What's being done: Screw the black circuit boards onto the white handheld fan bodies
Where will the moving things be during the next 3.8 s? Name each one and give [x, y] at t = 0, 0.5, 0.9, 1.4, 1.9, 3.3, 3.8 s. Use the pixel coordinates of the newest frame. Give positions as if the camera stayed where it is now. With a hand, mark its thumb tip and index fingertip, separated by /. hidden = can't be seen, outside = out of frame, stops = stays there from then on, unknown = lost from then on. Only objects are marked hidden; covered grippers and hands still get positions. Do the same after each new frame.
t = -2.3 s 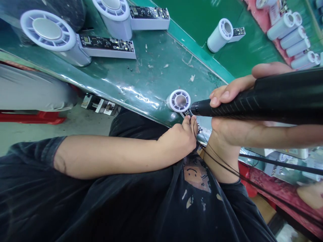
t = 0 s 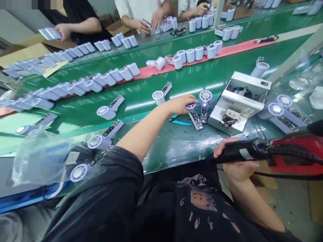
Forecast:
black electric screwdriver: [242, 151] [230, 148] [218, 146] [220, 146] [219, 145] outside [293, 106]
white handheld fan with circuit board: [86, 169] [103, 151] [138, 148] [157, 145] [158, 146] [154, 147] [153, 147]
left hand: [187, 112]/[199, 101] [111, 144]/[110, 141] [136, 149]/[141, 142] [167, 158]/[170, 148] [169, 157]/[175, 146] [174, 153]/[172, 147] [174, 153]/[170, 148]
right hand: [262, 169]/[224, 142] [233, 140]/[227, 148] [242, 145]/[212, 136] [249, 156]/[206, 141] [251, 154]/[206, 139] outside [285, 99]/[275, 94]

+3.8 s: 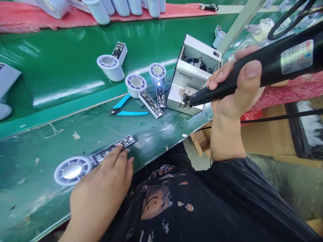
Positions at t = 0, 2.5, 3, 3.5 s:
black electric screwdriver: [260, 71] hidden hidden [27, 142]
white handheld fan with circuit board: [92, 160] [82, 164] [74, 167] [76, 166]

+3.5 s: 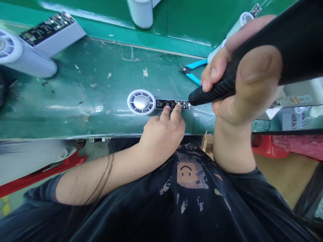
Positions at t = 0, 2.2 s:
left hand: [180, 123]/[178, 116] [191, 131]/[171, 119]

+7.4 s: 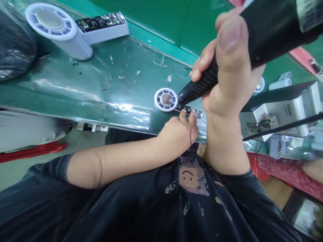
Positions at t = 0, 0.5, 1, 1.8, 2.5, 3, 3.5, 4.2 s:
black electric screwdriver: [247, 47] outside outside [262, 98] [225, 90] [225, 84] [283, 133] [272, 148]
white handheld fan with circuit board: [176, 104] [162, 105] [161, 104] [175, 105] [178, 105] [178, 105] [177, 107] outside
left hand: [189, 123]/[188, 121] [194, 128]/[188, 124] [197, 130]/[188, 124] [189, 125]/[188, 122] [188, 126]/[190, 128] [189, 124]/[189, 127] [193, 126]/[195, 123] [178, 26]/outside

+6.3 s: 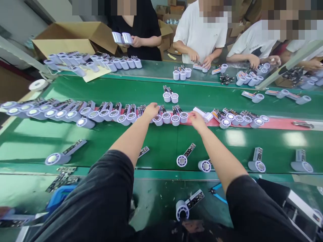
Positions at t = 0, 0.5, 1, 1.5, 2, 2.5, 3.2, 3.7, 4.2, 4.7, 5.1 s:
white handheld fan with circuit board: [188, 205] [188, 205] [188, 205] [188, 205] [188, 205] [188, 205] [188, 205] [188, 205] [188, 205] [184, 190] [184, 200]
pair of white handheld fans: [158, 117] [164, 117] [166, 118] [167, 121] [166, 129] [158, 159] [153, 185] [154, 185] [152, 183] [149, 184] [150, 185]
white handheld fan with circuit board: [176, 117] [176, 117] [174, 123] [175, 126] [176, 136] [169, 169] [166, 188] [168, 186] [166, 183] stops
white handheld fan with circuit board: [183, 115] [180, 116] [177, 117] [179, 121] [181, 130] [175, 162] [167, 187] [169, 190] [169, 193] [171, 189] [172, 180]
left hand: [163, 109]/[159, 107] [166, 110]/[162, 109] [170, 112]/[165, 111] [172, 115]/[167, 115] [173, 124]/[168, 123] [166, 154]/[159, 149] [162, 178]/[154, 172] [162, 178]/[154, 168] [162, 175]/[159, 169] [165, 173]/[163, 170] [176, 188]/[174, 181]

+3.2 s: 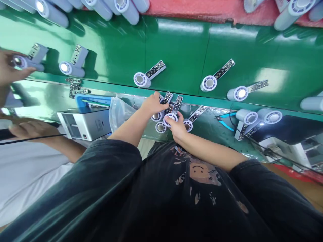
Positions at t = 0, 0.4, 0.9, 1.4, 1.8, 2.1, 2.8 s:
white handheld fan with circuit board: [192, 121] [192, 121] [192, 121] [191, 123] [191, 128] [187, 128] [187, 131]
pair of white handheld fans: [159, 110] [160, 110] [156, 109] [153, 109] stops
white handheld fan with circuit board: [173, 115] [174, 118] [175, 120] [175, 120] [178, 111] [179, 113] [177, 124]
left hand: [168, 105]/[159, 97] [167, 105]/[158, 93] [166, 102]/[164, 94] [170, 100]/[168, 96] [183, 118]/[182, 111] [182, 120]/[186, 113] [175, 117]/[173, 113]
right hand: [169, 112]/[169, 113] [171, 116]/[171, 117] [171, 122]/[169, 123] [180, 122]/[180, 118] [192, 124]/[192, 118] [191, 134]/[189, 125] [188, 133]/[187, 120]

